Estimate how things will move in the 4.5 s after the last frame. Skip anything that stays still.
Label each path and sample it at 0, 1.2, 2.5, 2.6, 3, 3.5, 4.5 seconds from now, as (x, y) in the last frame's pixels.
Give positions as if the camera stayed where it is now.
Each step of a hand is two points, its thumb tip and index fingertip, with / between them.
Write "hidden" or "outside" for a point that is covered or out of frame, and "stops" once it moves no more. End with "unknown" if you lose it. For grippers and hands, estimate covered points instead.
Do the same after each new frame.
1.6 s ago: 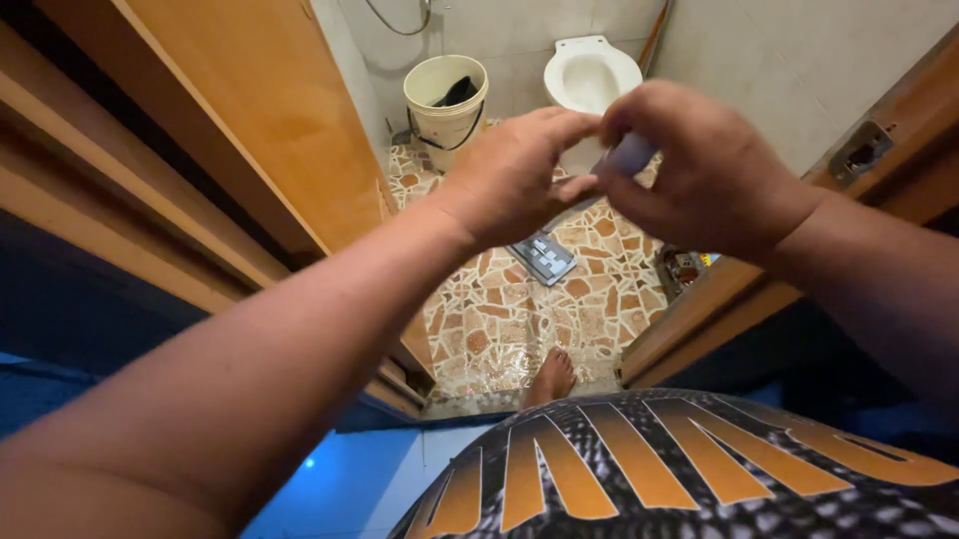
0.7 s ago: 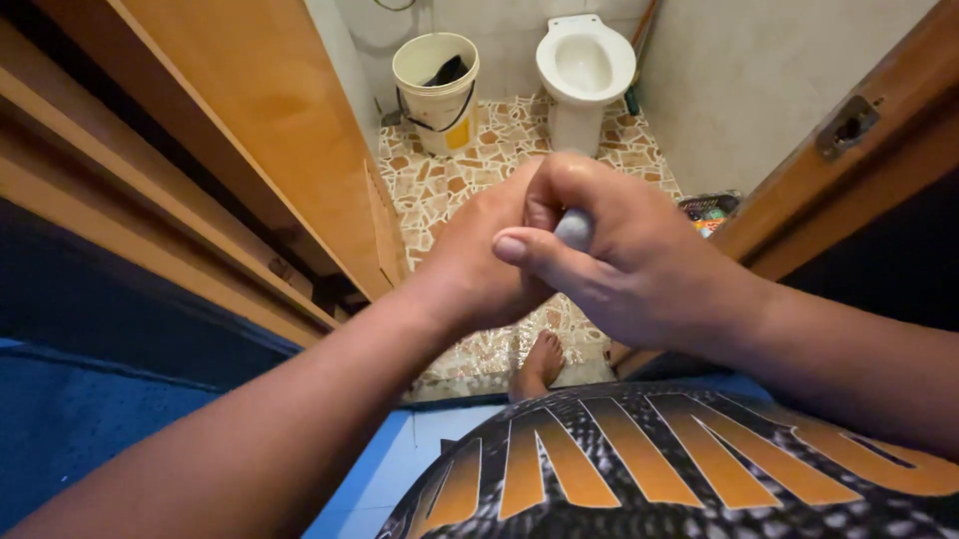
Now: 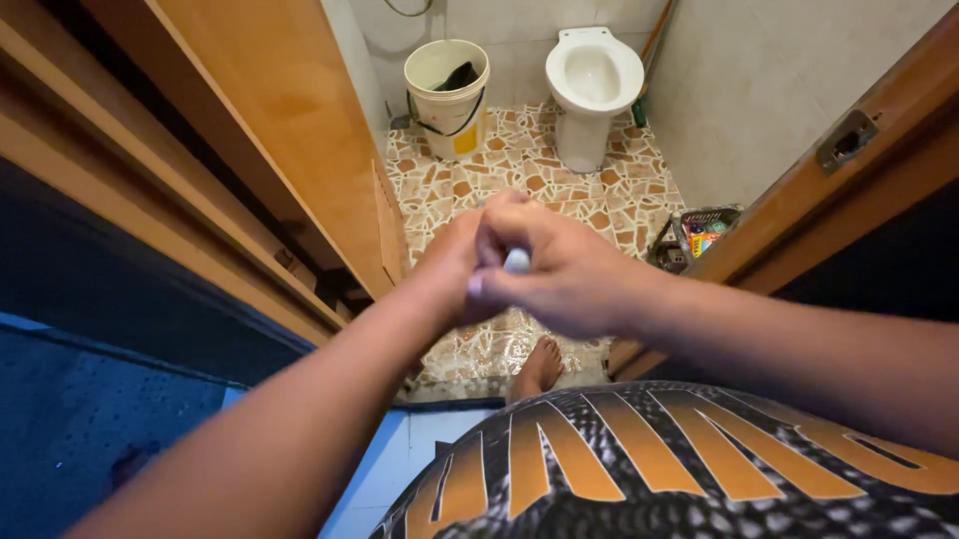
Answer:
flat mop with white handle grip: (517, 262) (496, 275) (546, 499) outside (547, 453) outside outside
left hand: (540, 271)/(536, 223) (502, 275)/(492, 229) (548, 490)/(547, 442) (573, 524)/(567, 475) (557, 438)/(548, 391) outside/(561, 532) outside
right hand: (476, 282)/(500, 271) (491, 307)/(484, 286) outside outside (551, 508)/(546, 492) outside outside

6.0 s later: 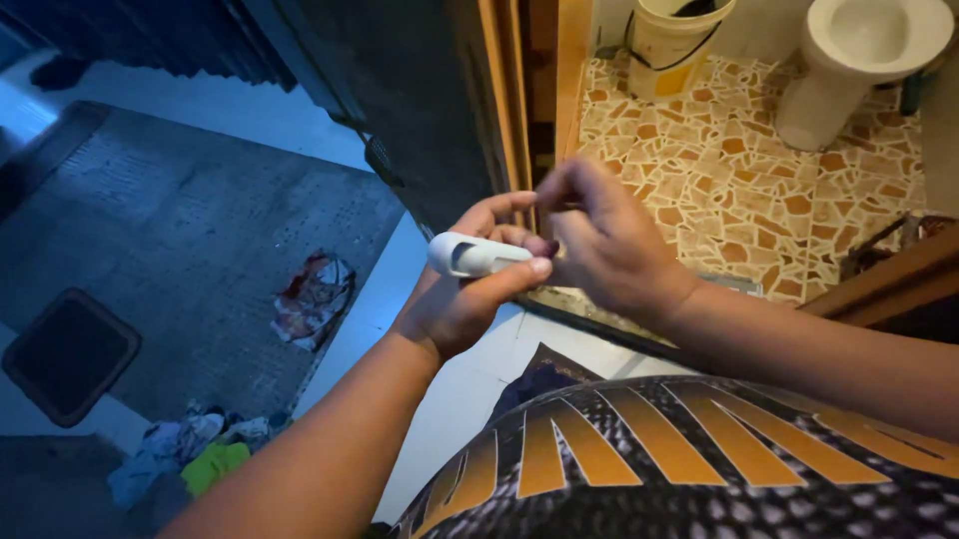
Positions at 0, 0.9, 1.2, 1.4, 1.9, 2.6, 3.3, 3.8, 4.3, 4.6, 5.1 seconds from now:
flat mop with white handle grip: (502, 259) (454, 241) (509, 248) (466, 220) (514, 241) (515, 227) (604, 223) (679, 216) (791, 248) (843, 239) (841, 255)
left hand: (541, 270)/(536, 206) (446, 220)/(445, 236) (514, 244)/(513, 246) (458, 205)/(453, 215) (526, 241)/(524, 247) (529, 218)/(527, 221) (636, 220)/(629, 222) (757, 205)/(738, 212) (955, 243)/(910, 239) outside/(950, 220) (930, 247)/(915, 231)
right hand: (564, 218)/(547, 204) (486, 274)/(479, 267) (529, 270)/(517, 261) (515, 237)/(502, 242) (536, 279)/(533, 274) (545, 261)/(539, 260) (617, 245)/(610, 239) (693, 249)/(672, 227) (762, 268)/(737, 245) (800, 261)/(775, 241) (788, 281)/(812, 231)

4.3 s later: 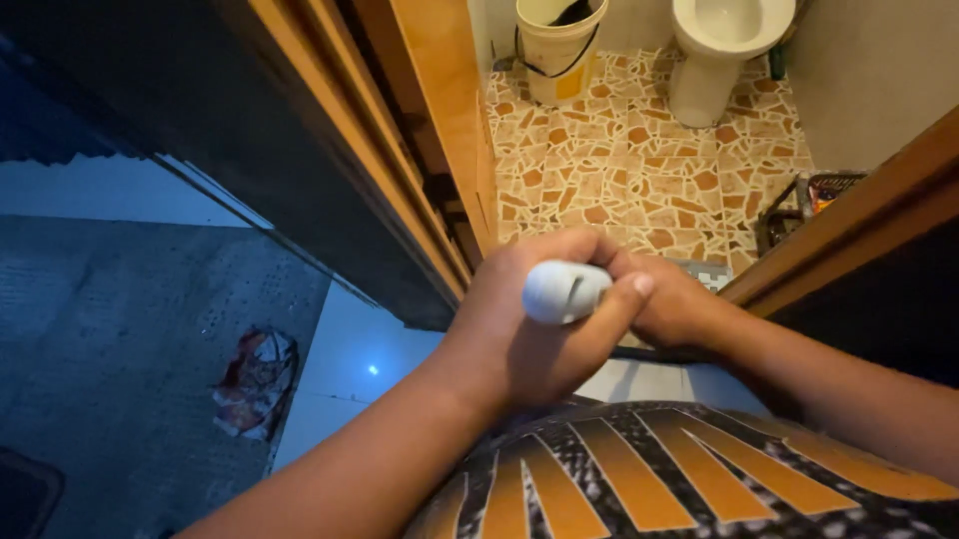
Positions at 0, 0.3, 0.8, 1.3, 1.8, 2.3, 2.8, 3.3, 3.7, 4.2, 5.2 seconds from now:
flat mop with white handle grip: (577, 290) (636, 266) (651, 274) (631, 247) (756, 180) (788, 101) (812, 97) (758, 145) (728, 97) (753, 82) (740, 171)
left hand: (648, 295)/(629, 289) (700, 267)/(679, 254) (682, 274)/(673, 259) (675, 230)/(656, 230) (821, 150)/(789, 145) (846, 73)/(823, 70) (863, 73)/(841, 64) (809, 126)/(785, 110) (786, 73)/(768, 60) (810, 106)/(801, 86) (799, 161)/(782, 146)
right hand: (582, 300)/(561, 280) (629, 280)/(607, 263) (634, 294)/(643, 245) (613, 271)/(616, 236) (724, 216)/(713, 183) (758, 138)/(749, 124) (772, 140)/(780, 92) (730, 175)/(729, 139) (694, 125)/(701, 111) (711, 95)/(709, 81) (743, 152)/(724, 153)

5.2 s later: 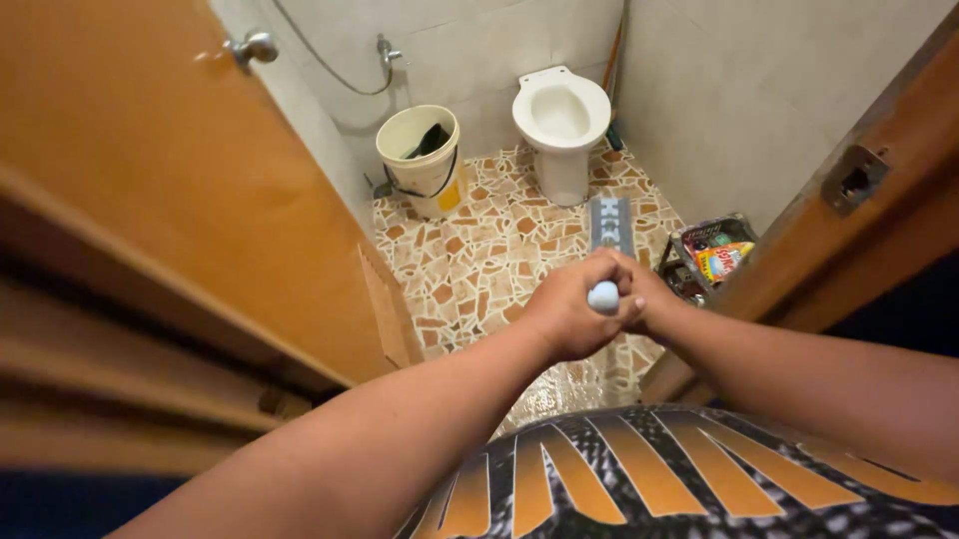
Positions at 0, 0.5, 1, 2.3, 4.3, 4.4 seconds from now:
flat mop with white handle grip: (604, 293) (650, 320) (688, 257) (675, 192) (712, 178) (683, 165)
left hand: (641, 308)/(624, 291) (708, 317)/(682, 304) (753, 239)/(712, 234) (693, 182)/(683, 164) (738, 164)/(719, 152) (719, 145)/(696, 140)
right hand: (605, 259)/(591, 261) (642, 305)/(634, 293) (666, 256)/(655, 251) (651, 183)/(647, 178) (684, 192)/(676, 177) (666, 181)/(657, 167)

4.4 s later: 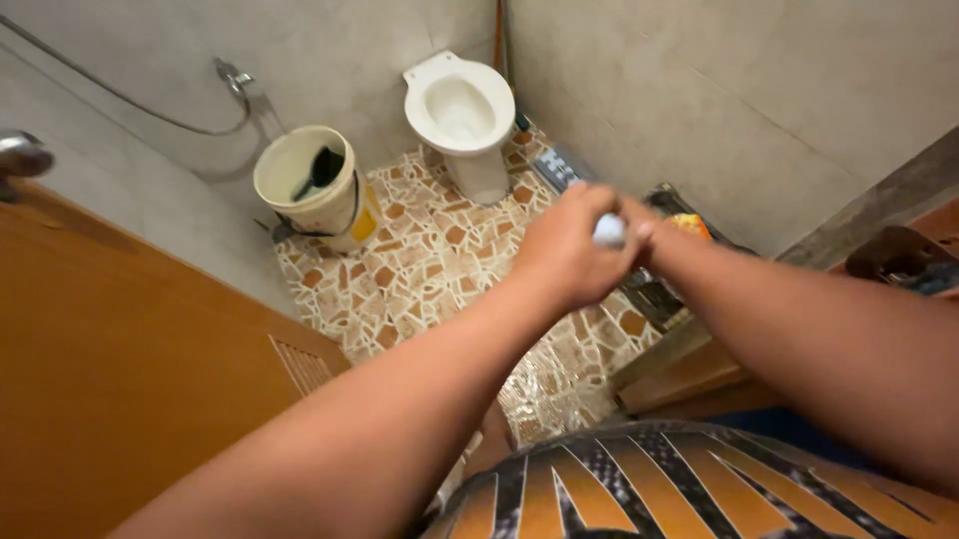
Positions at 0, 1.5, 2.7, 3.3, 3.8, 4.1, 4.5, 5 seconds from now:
flat mop with white handle grip: (607, 229) (398, 355) (390, 270) (368, 292) (402, 294) (401, 306) (378, 305) (377, 311)
left hand: (650, 229)/(619, 219) (387, 404)/(370, 390) (397, 267)/(381, 259) (383, 278)/(357, 283) (422, 292)/(395, 287) (423, 315)/(393, 310) (388, 307)/(367, 311) (393, 322)/(371, 306)
right hand: (589, 233)/(574, 214) (416, 368)/(415, 339) (392, 264)/(379, 243) (370, 293)/(356, 266) (395, 282)/(388, 264) (383, 259)/(387, 269) (386, 293)/(378, 280) (377, 301)/(365, 290)

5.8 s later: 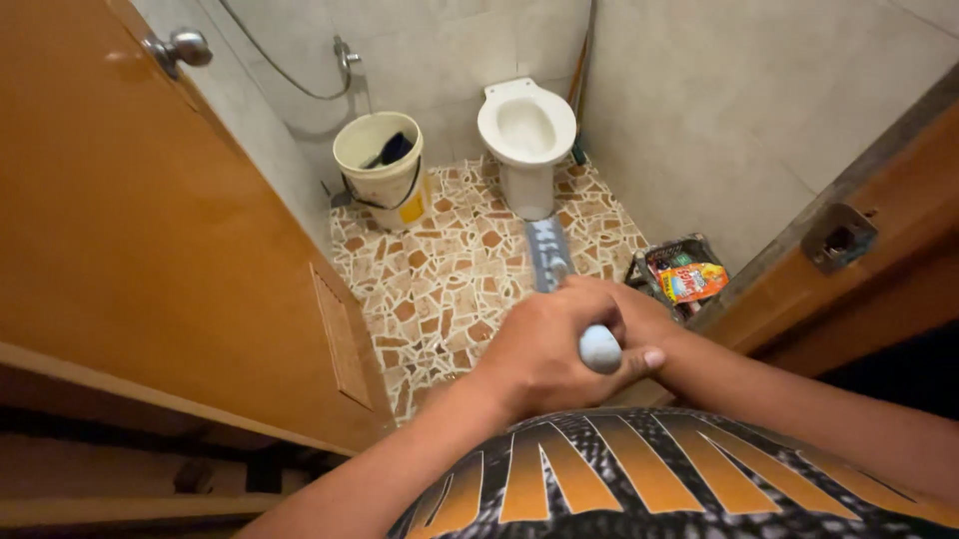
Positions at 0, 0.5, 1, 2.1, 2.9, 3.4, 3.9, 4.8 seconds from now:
flat mop with white handle grip: (596, 343) (487, 469) outside outside outside outside outside outside
left hand: (657, 361)/(610, 340) (553, 534)/(508, 513) outside outside outside outside outside outside
right hand: (569, 320)/(563, 313) (482, 392)/(467, 389) (466, 527)/(451, 489) outside outside outside outside outside

